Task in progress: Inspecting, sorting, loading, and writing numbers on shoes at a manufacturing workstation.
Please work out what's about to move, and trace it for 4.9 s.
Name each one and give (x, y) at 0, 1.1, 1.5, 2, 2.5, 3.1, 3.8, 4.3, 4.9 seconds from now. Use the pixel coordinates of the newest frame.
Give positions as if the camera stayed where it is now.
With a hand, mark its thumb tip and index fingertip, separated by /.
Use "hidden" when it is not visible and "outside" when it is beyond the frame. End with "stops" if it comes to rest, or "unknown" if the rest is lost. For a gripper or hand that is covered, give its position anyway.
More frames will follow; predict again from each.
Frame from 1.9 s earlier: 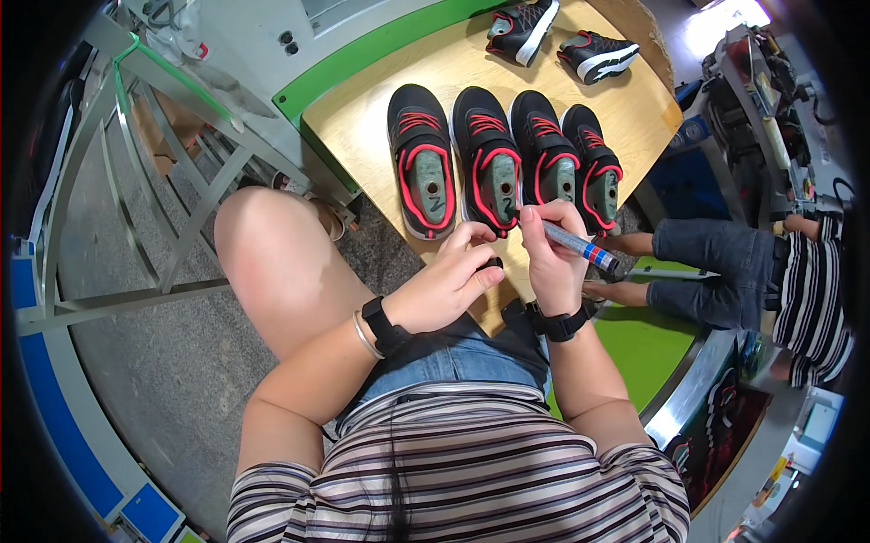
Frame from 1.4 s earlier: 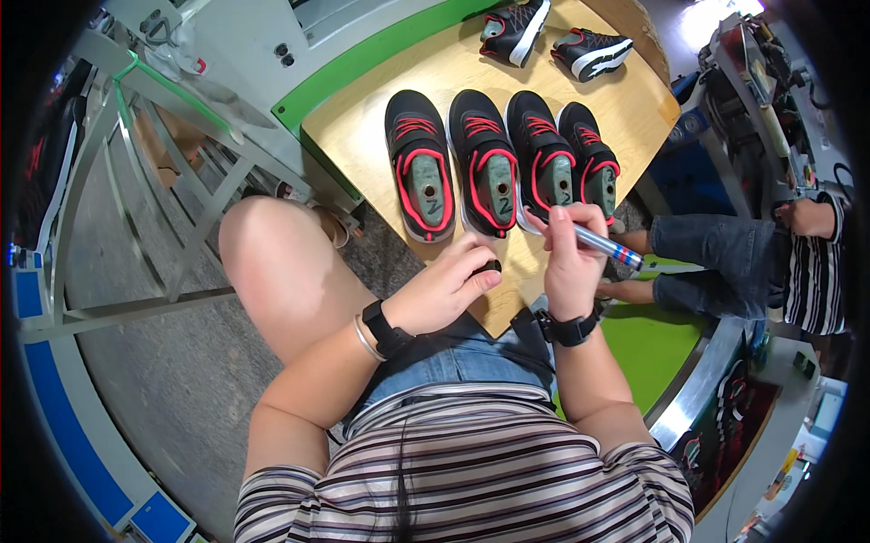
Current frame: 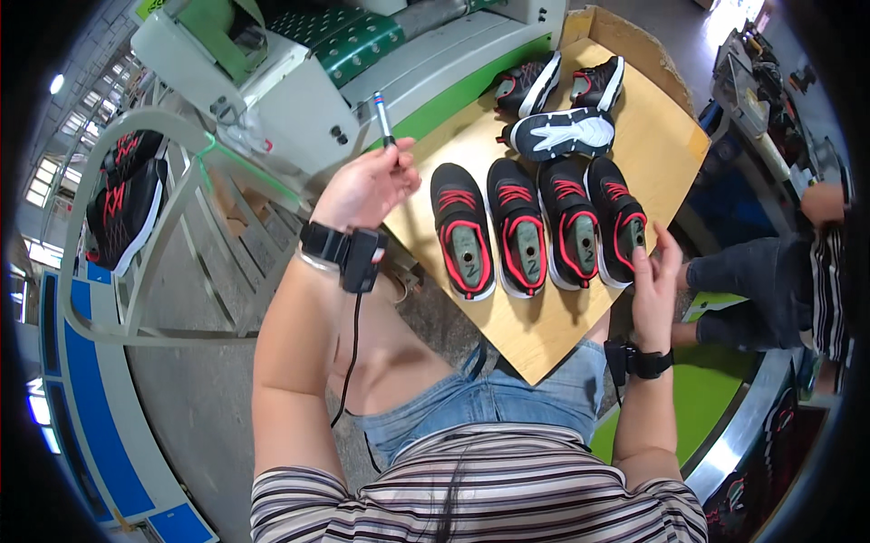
marker pen: (383, 119) (355, 101) stops
black marker cap: (389, 143) (367, 118) stops
black and red sneaker: (560, 136) (560, 136) (560, 136) (589, 136) (402, 140) (403, 225) (421, 212) stops
black and red sneaker: hidden hidden hidden hidden (633, 98) (633, 98) (633, 98) (651, 114) (657, 206)
left hand: (389, 147)/(411, 143) (484, 123)/(474, 125) (521, 115)/(496, 115) (583, 129)/(570, 122) (365, 146)/(352, 133) (425, 277)/(384, 229) (575, 342)/(640, 269) (594, 278)/(630, 251) (696, 299)/(684, 305)
right hand: (641, 252)/(649, 229) (616, 259)/(646, 228) (611, 262)/(635, 234) (608, 265)/(636, 236) (614, 261)/(638, 233) (626, 255)/(642, 231) (643, 152)/(646, 126) (635, 128)/(664, 117) (645, 260)/(675, 241)

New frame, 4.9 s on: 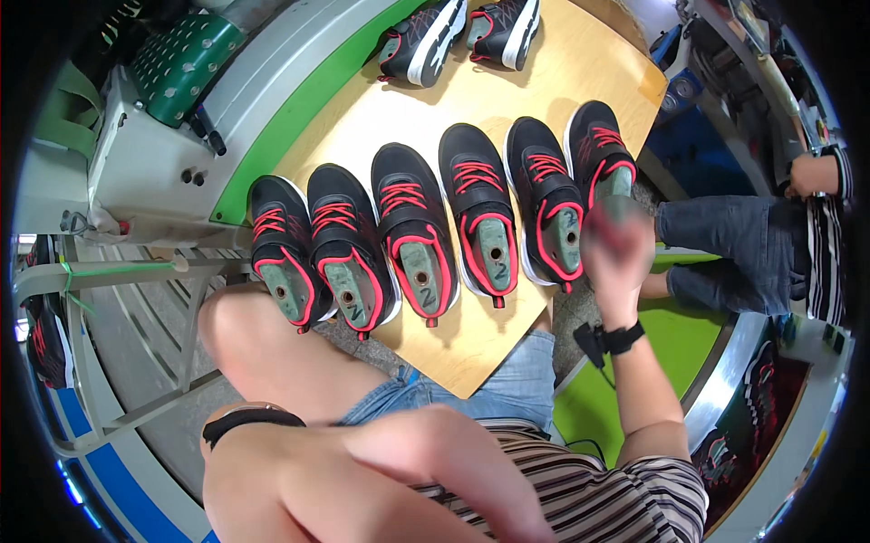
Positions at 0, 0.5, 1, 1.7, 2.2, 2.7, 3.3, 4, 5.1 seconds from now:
black and red sneaker: (546, 201) (546, 201) (547, 195) outside outside outside outside hidden hidden
black and red sneaker: (504, 31) (504, 31) (504, 31) (504, 31) (504, 31) (504, 31) (538, 46) (258, 110) (327, 132)
black and red sneaker: (604, 170) (645, 181) (164, 40) (146, 28) stops
black and red sneaker: hidden hidden (542, 23) (549, 46) (553, 62) (602, 149) (598, 145) (591, 160) (588, 159)
left hand: outside (508, 252)/(530, 218) (135, 78)/(188, 29) (234, 131)/(282, 111) (260, 152)/(297, 142) (465, 24)/(457, 49) (532, 52)/(508, 20) (217, 141)/(227, 121) (446, 83)/(409, 13)
right hand: (590, 238)/(628, 211) (657, 249)/(680, 197) (546, 238)/(581, 191) outside (566, 76)/(583, 46) (573, 202)/(611, 168) (575, 208)/(614, 172) (580, 197)/(612, 165) (583, 200)/(617, 170)

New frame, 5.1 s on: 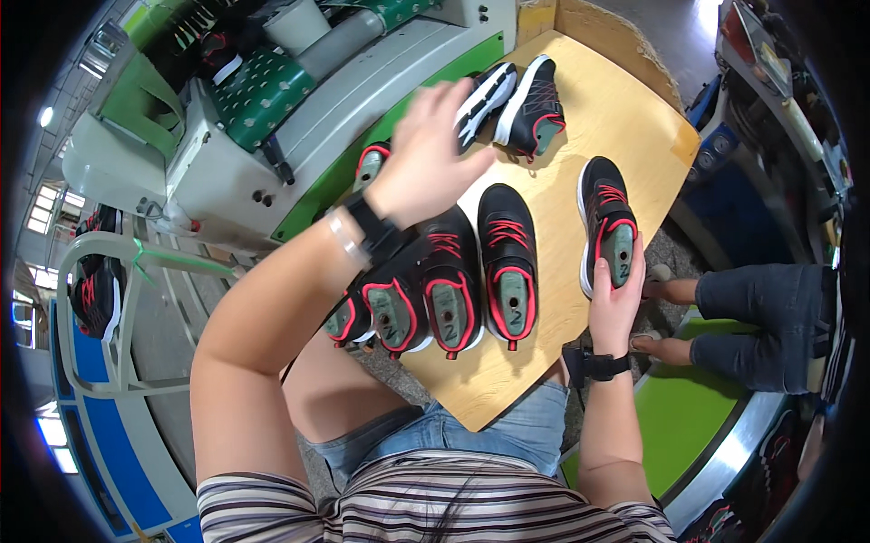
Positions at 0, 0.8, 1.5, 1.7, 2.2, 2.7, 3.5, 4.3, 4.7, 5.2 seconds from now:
marker pen: (275, 156) (275, 156) (275, 156) (275, 156) (275, 156) (284, 189) (513, 420) (481, 365) (371, 343) (367, 346)
black marker cap: (287, 175) (287, 175) (287, 175) (287, 175) (265, 201) (241, 234) (442, 434) hidden hidden hidden
black and red sneaker: (608, 224) (626, 227) (615, 262) stops
black and red sneaker: (531, 109) (577, 196) (562, 284) stops
left hand: (484, 151)/(455, 85) (551, 177)/(589, 212) (521, 373)/(544, 365) (417, 296)/(421, 260) (290, 194)/(297, 161) (228, 251)/(230, 228) (440, 431)/(448, 447) (320, 349)/(316, 321) (357, 338)/(324, 291) (362, 337)/(329, 291)
right hand: (604, 263)/(639, 235) (627, 262)/(651, 243) (604, 305)/(641, 269) (618, 305)/(646, 270) (617, 312)/(642, 276) (558, 385)/(559, 360) (498, 415)/(488, 410) (471, 342)/(463, 316) (348, 329)/(352, 320) (346, 329)/(351, 322)

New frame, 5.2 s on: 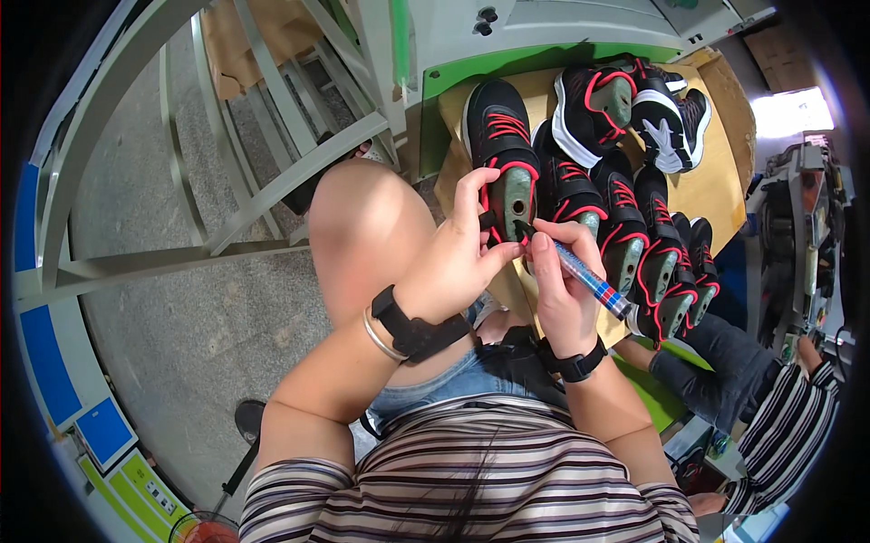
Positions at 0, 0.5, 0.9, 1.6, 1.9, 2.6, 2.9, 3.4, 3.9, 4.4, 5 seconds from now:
marker pen: (582, 273) (595, 286) (682, 305) (684, 148) (678, 141) (719, 174) (771, 239) (730, 289) (626, 56) outside outside
black marker cap: hidden hidden (454, 183) hidden hidden hidden (660, 162) (676, 281) (607, 84) (513, 9) (513, 9)
black and red sneaker: hidden hidden hidden hidden hidden hidden (715, 136) (715, 136) (715, 136) (715, 136) (715, 225)
left hand: (514, 249)/(493, 175) (517, 253)/(493, 175) (502, 213)/(489, 157) (595, 133)/(599, 97) (597, 132)/(597, 99) (598, 112)/(597, 87) (654, 169)/(650, 101) (644, 286)/(670, 204) (598, 97)/(609, 94) (485, 8)/(504, 33) (633, 190)/(628, 197)
right hand: (538, 238)/(536, 231) (547, 249)/(544, 242) (647, 266)/(648, 252) (649, 115)/(641, 122) (639, 111)/(634, 118) (690, 141)/(684, 151) (748, 214)/(730, 203) (684, 284)/(673, 266) (701, 279)/(699, 259) (730, 155)/(735, 149) (723, 250)/(731, 245)

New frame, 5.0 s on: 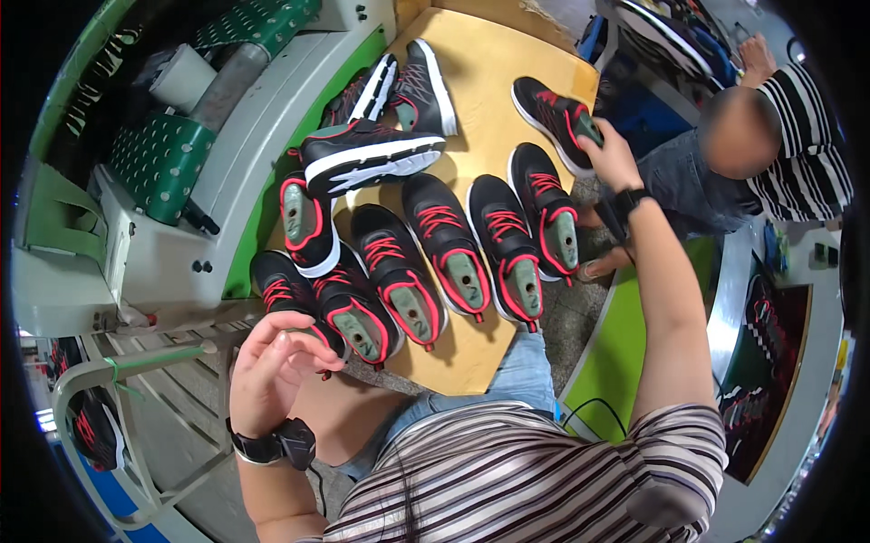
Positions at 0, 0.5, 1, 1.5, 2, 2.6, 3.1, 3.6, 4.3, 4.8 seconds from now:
black and red sneaker: (307, 220) (307, 220) (307, 220) (307, 220) (307, 220) (307, 220) (254, 248) (122, 138) (98, 153) (98, 153)
black and red sneaker: (555, 122) (565, 153) (569, 150) (571, 151) (574, 151) (573, 153) (572, 155) (565, 153) (503, 37) (187, 33)
black and red sneaker: hidden hidden hidden hidden hidden hidden hidden (462, 74) (462, 74) (460, 120)
left hand: (279, 333)/(304, 318) (416, 371)/(432, 358) (394, 387)/(406, 376) (378, 375)/(391, 365) (248, 344)/(260, 332) (323, 249)/(259, 202) (262, 271)/(243, 219) (169, 130)/(112, 157) (243, 313)/(185, 286) (260, 362)/(226, 330)
right hand: (581, 137)/(589, 121) (579, 174)/(599, 149) (586, 172)/(598, 149) (589, 178)/(601, 156) (594, 179)/(607, 158) (592, 184)/(605, 162) (590, 182)/(602, 161) (583, 180)/(597, 156) (571, 68)/(566, 54) (238, 43)/outside

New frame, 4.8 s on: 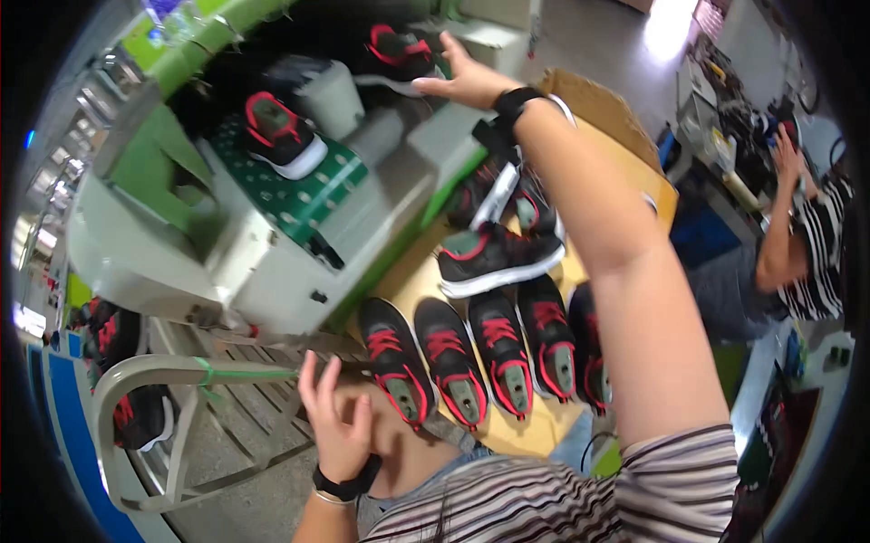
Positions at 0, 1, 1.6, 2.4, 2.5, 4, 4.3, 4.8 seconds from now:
black and red sneaker: (631, 321) (631, 321) (630, 312) (474, 34) (445, 41) (400, 44) stops
black and red sneaker: (591, 346) (591, 346) (591, 346) (591, 346) (591, 346) (591, 346) (601, 347) (627, 343)
black and red sneaker: (641, 263) (621, 336) (381, 228) (286, 126) stops
black and red sneaker: hidden hidden (642, 224) (642, 224) (642, 224) (619, 297) (426, 228) (338, 179)
left hand: (358, 398)/(335, 360) (572, 399)/(600, 318) (398, 254)/(319, 209) (401, 276)/(329, 214) (402, 294)/(338, 229) (535, 382)/(543, 310) (369, 274)/(450, 233) (315, 209)/(353, 186)
right hand: (416, 86)/(443, 36) (639, 236)/(632, 222) (624, 346)/(652, 315) (458, 60)/(469, 28) (450, 60)/(465, 27) (642, 388)/(653, 314) (592, 380)/(626, 341) (638, 367)/(652, 342)

